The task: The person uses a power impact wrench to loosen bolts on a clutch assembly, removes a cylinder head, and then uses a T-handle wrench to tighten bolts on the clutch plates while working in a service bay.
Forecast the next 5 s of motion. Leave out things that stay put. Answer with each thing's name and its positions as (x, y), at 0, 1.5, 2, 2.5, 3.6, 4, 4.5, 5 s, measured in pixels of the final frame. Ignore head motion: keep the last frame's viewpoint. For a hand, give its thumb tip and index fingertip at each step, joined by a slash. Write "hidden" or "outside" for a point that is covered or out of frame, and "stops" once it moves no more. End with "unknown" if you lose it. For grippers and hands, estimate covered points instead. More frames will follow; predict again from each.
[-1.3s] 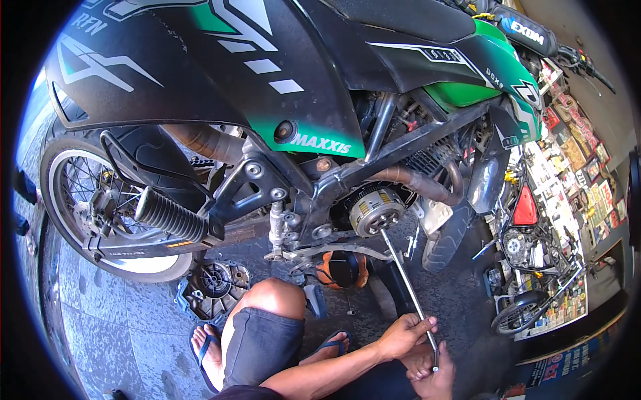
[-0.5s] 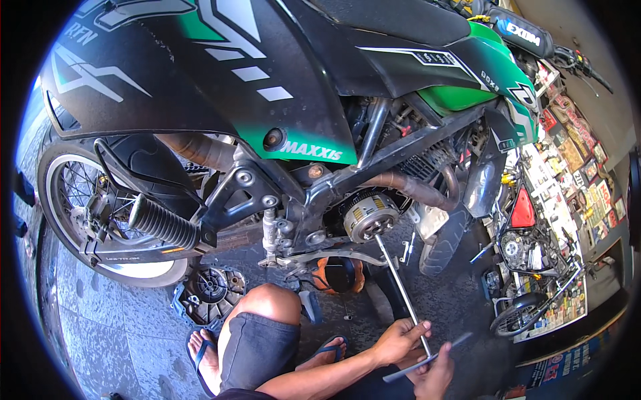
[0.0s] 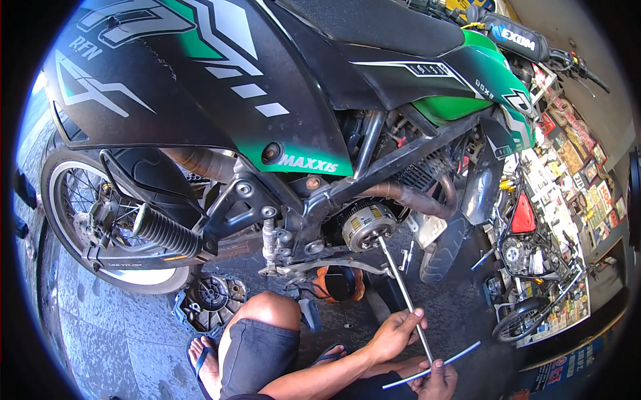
metal T-handle socket wrench: (410, 304) hidden (418, 293) (419, 299) (419, 296) (417, 296) (417, 297) (411, 297)
left hand: (419, 307)/(424, 327) (414, 275)/(414, 288) (440, 302)/(440, 321) (438, 309)/(440, 328) (437, 307)/(440, 325) (436, 305)/(438, 326) (429, 299)/(434, 321) (421, 294)/(426, 316)

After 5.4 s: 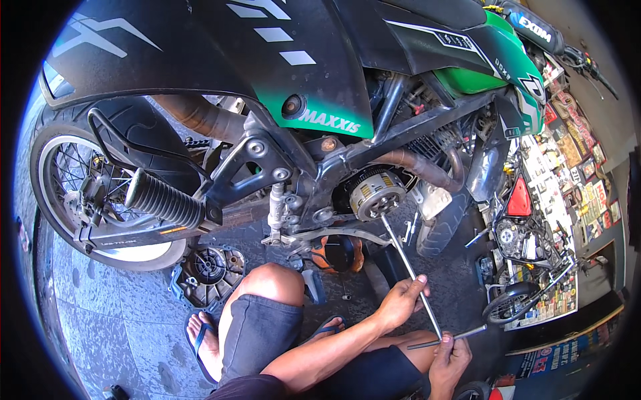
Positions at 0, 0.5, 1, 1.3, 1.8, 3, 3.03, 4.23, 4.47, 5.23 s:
metal T-handle socket wrench: (414, 280) (407, 280) (413, 282) (413, 280) (416, 282) (412, 280) (413, 279) (411, 278) (422, 276) (426, 275)
left hand: (425, 275)/(427, 297) (413, 273)/(414, 297) (431, 297)/(431, 318) (434, 297)/(433, 317) (434, 297)/(433, 316) (432, 297)/(430, 314) (432, 296)/(431, 313) (409, 254)/(416, 274) (421, 251)/(427, 272) (451, 309)/(451, 326)
right hand: (448, 335)/(443, 340) (423, 342)/(429, 336) (451, 338)/(432, 351) (447, 337)/(438, 345) (456, 328)/(433, 345) (450, 318)/(428, 325) (450, 321)/(429, 328) (424, 327)/(431, 320) (434, 327)/(440, 317) (456, 347)/(457, 337)

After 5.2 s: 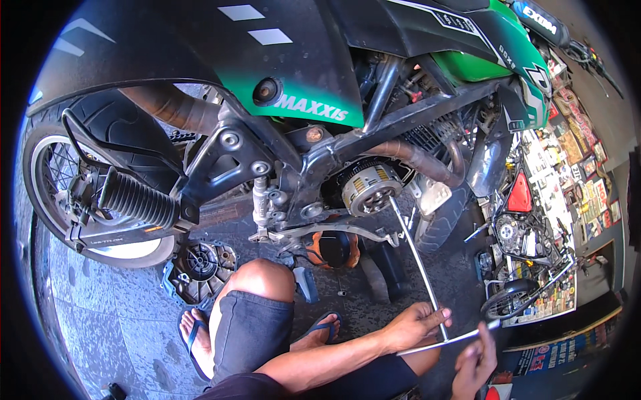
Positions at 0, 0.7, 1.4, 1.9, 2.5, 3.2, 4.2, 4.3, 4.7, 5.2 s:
metal T-handle socket wrench: (424, 274) (424, 260) (424, 264) (427, 272) (417, 270) (398, 281) (402, 283) (395, 285) (394, 282) (401, 283)
left hand: (449, 310)/(448, 328) (450, 292)/(453, 300) (445, 279)/(448, 293) (438, 281)/(443, 294) (407, 239)/(418, 255) (396, 261)/(409, 273) (423, 315)/(422, 335) (420, 311)/(420, 331) (417, 306)/(418, 325) (426, 326)/(426, 343)
right hand: (453, 351)/(454, 340) (379, 373)/(373, 370) (450, 338)/(452, 330) (464, 323)/(437, 332) (454, 319)/(432, 300) (420, 333)/(419, 321) (400, 374)/(395, 363) (413, 380)/(408, 368) (420, 367)/(418, 354) (411, 363)/(406, 350)

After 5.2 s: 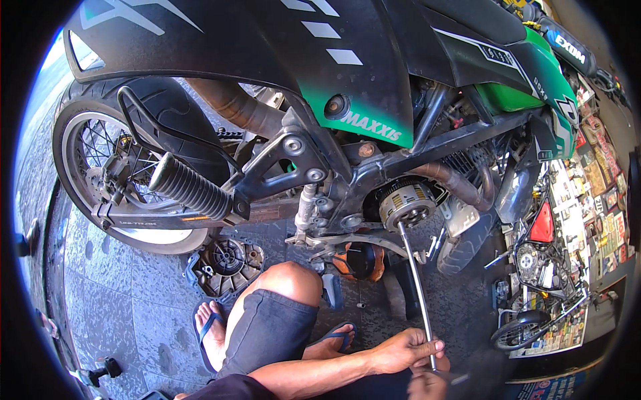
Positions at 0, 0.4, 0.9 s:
left hand: (441, 342)/(438, 359) (443, 331)/(438, 347) (440, 327)/(436, 343)
right hand: (421, 378)/(418, 364) (377, 398)/(364, 393) (425, 375)/(422, 371)

